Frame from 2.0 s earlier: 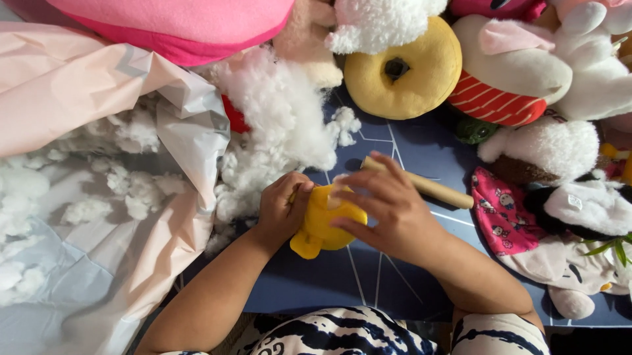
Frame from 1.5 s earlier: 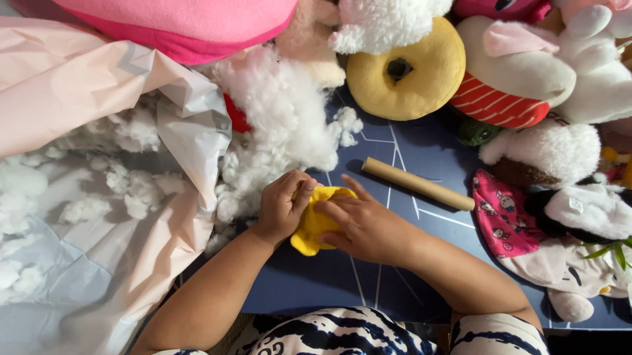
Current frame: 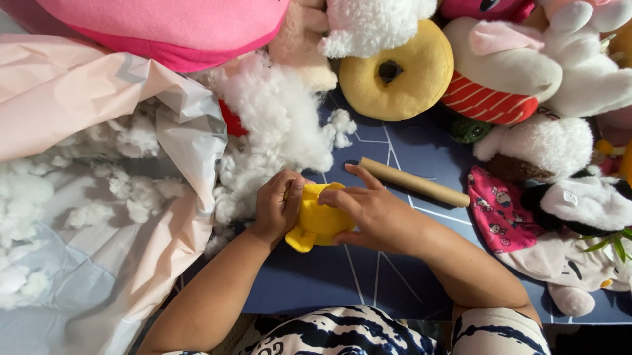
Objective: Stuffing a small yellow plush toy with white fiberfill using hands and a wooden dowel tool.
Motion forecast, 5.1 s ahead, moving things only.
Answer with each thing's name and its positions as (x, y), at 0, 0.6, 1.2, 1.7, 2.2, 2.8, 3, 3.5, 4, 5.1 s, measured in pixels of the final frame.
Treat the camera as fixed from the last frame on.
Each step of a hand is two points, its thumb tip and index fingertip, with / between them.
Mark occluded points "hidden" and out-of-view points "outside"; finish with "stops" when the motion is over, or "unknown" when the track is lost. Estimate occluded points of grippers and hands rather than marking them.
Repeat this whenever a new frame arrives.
small yellow plush toy: (321, 218) (322, 220) (321, 217) (319, 229) (322, 210) (332, 234) (332, 236) (329, 244) (338, 267) (334, 248)
wooden dowel: (415, 182) (415, 182) (415, 182) (415, 182) (407, 185) (433, 209) (411, 218) (381, 213) (382, 220) (388, 234)
left hand: (301, 179)/(305, 189) (304, 180)/(306, 191) (302, 178)/(304, 188) (315, 188)/(313, 196) (294, 172)/(298, 182) (313, 191)/(323, 197) (318, 189)/(329, 198) (326, 197)/(331, 206) (346, 235)/(348, 226) (346, 236)/(334, 221)
right hand: (335, 243)/(322, 201) (332, 251)/(316, 204) (332, 243)/(318, 200) (323, 262)/(314, 215) (382, 187)/(370, 152) (490, 212)/(497, 206) (462, 231)/(466, 221) (390, 209)/(397, 207) (371, 216)/(381, 210) (362, 238)/(375, 242)

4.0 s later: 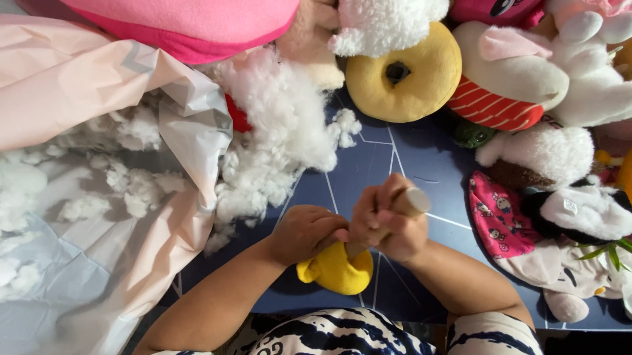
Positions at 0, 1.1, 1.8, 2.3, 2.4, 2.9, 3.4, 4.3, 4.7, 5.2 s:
small yellow plush toy: (339, 268) (335, 249) (339, 242) (336, 234) (339, 231) (336, 223) (331, 234) stops
wooden dowel: (387, 223) (394, 238) (407, 245) (401, 249) (441, 251) (425, 238) (401, 283) (414, 256) (406, 235) (423, 233)
left hand: (349, 236)/(349, 227) (348, 237)/(335, 222) (348, 248)/(341, 225) (339, 219)/(330, 207) (337, 220)/(328, 206) (324, 198)/(322, 197) (324, 185)/(308, 208) (331, 194)/(326, 210) (333, 199)/(330, 207) (333, 207)/(333, 209)
right hand: (376, 218)/(387, 213) (367, 241)/(380, 245) (395, 244)/(388, 249) (404, 254)/(417, 251) (484, 273)/(490, 264) (452, 245)/(463, 245) (371, 274)/(378, 273) (414, 264)/(418, 265) (398, 238)/(405, 242) (410, 226)/(424, 224)

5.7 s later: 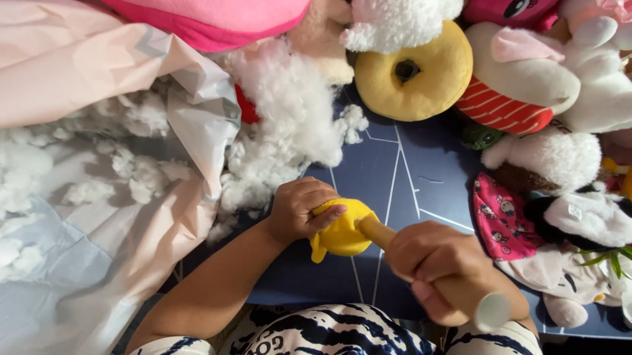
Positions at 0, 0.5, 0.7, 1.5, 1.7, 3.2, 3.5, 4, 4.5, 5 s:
small yellow plush toy: (343, 229) (342, 228) (342, 227) (331, 218) (333, 230) (342, 242) (343, 244) (340, 233) (339, 228) (339, 222)
wooden dowel: (431, 269) (405, 220) (401, 208) (393, 258) (402, 274) (418, 239) (394, 238) (403, 253) (429, 247) (429, 247)
left hand: (343, 207)/(339, 204) (348, 201)/(341, 202) (344, 199)/(340, 202) (321, 176)/(311, 198) (324, 185)/(315, 206) (336, 205)/(336, 217) (350, 229)/(345, 225) (339, 210)/(333, 211) (326, 194)/(330, 202) (321, 179)/(307, 204)
right hand: (412, 282)/(421, 283) (385, 214)/(385, 225) (374, 210)/(388, 207) (382, 274)/(388, 268) (406, 294)/(413, 290) (404, 242)/(413, 242) (364, 249)/(378, 249) (380, 260)/(389, 252) (421, 253)/(432, 250) (433, 259)/(438, 256)

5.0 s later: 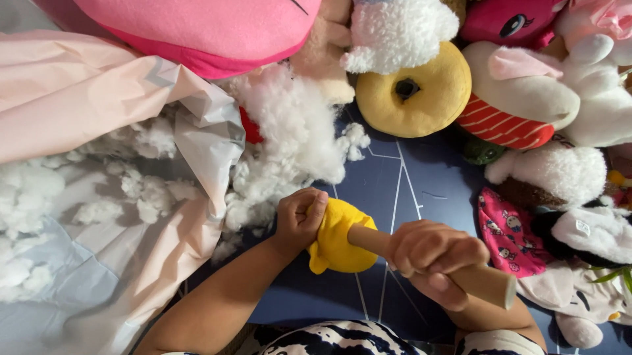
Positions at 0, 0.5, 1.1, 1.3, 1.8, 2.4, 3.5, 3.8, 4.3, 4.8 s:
wooden dowel: (431, 262) (427, 256) (402, 240) (416, 237) (404, 258) (408, 295) (426, 292) (412, 300) (398, 261) (393, 256)
left hand: (323, 194)/(310, 219) (326, 191)/(326, 215) (332, 193)/(328, 214) (326, 191)/(327, 211) (326, 194)/(324, 207) (338, 206)/(335, 221) (334, 213)/(338, 221) (333, 216)/(338, 221) (335, 209)/(335, 221) (338, 210)/(336, 222)
right hand: (434, 275)/(440, 271) (433, 268)/(440, 268) (390, 244)/(399, 244) (409, 242)/(417, 239) (387, 265)/(392, 266) (385, 302)/(384, 303) (436, 320)/(405, 331) (448, 347)/(419, 351) (361, 273)/(383, 277) (357, 271)/(380, 274)

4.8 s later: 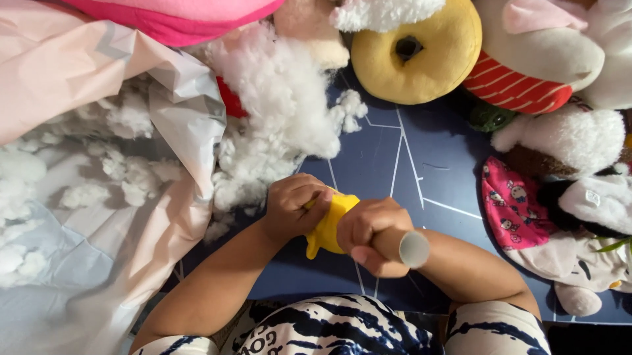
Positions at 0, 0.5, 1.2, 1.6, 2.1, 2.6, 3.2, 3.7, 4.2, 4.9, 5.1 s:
small yellow plush toy: (330, 225) (328, 220) (332, 217) (334, 219) (338, 220) (335, 219) (338, 223) (324, 208) (313, 210) (322, 214) (312, 205)
wooden dowel: (385, 240) (389, 225) (444, 237) (442, 246) (432, 249) (400, 232) (412, 243) (489, 201) (419, 150) stops
left hand: (329, 189)/(328, 202) (326, 181)/(323, 198) (322, 180)/(324, 195) (322, 182)/(321, 197) (323, 184)/(322, 195) (327, 182)/(322, 196) (328, 189)/(326, 202) (301, 171)/(304, 182) (292, 162)/(295, 184) (309, 160)/(313, 173) (314, 141)/(298, 133)
right hand: (348, 255)/(372, 258) (364, 236)/(380, 240) (443, 258)/(448, 261) (444, 267)/(453, 278) (432, 276)/(436, 273) (383, 241)/(396, 245) (380, 253)/(401, 259) (510, 201)/(499, 214) (370, 143)/(383, 126) (307, 178)/(296, 145) (308, 172)/(298, 143)

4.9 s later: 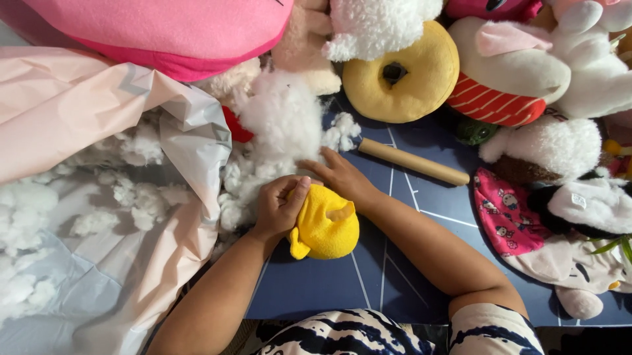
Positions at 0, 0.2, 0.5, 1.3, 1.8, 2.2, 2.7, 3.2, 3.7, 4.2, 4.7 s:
small yellow plush toy: (326, 223) (317, 216) (317, 216) (317, 216) (317, 216) (308, 207) (308, 213) (312, 215) stops
clump of white fiberfill: (283, 120) (284, 122) (285, 125) (288, 127) (335, 154) (314, 151) (323, 155) (321, 152) (325, 153) stops
left hand: (311, 176)/(315, 188) (314, 159)/(298, 152) (293, 160)/(284, 174) (309, 166)/(296, 156) (291, 163)/(300, 153) (274, 158)/(283, 174) (288, 166)/(292, 183) (292, 169)/(295, 187) (302, 176)/(301, 192) (292, 169)/(295, 188) (300, 174)/(300, 192)
right hand: (308, 195)/(297, 164) (309, 190)/(298, 162) (325, 185)/(320, 168) (338, 171)/(323, 163) (362, 199)/(355, 186) (327, 196)/(324, 162) (341, 217)/(328, 214) (329, 193)/(308, 180) (336, 222)/(331, 219) (318, 213)/(322, 213) (323, 227)/(324, 225)

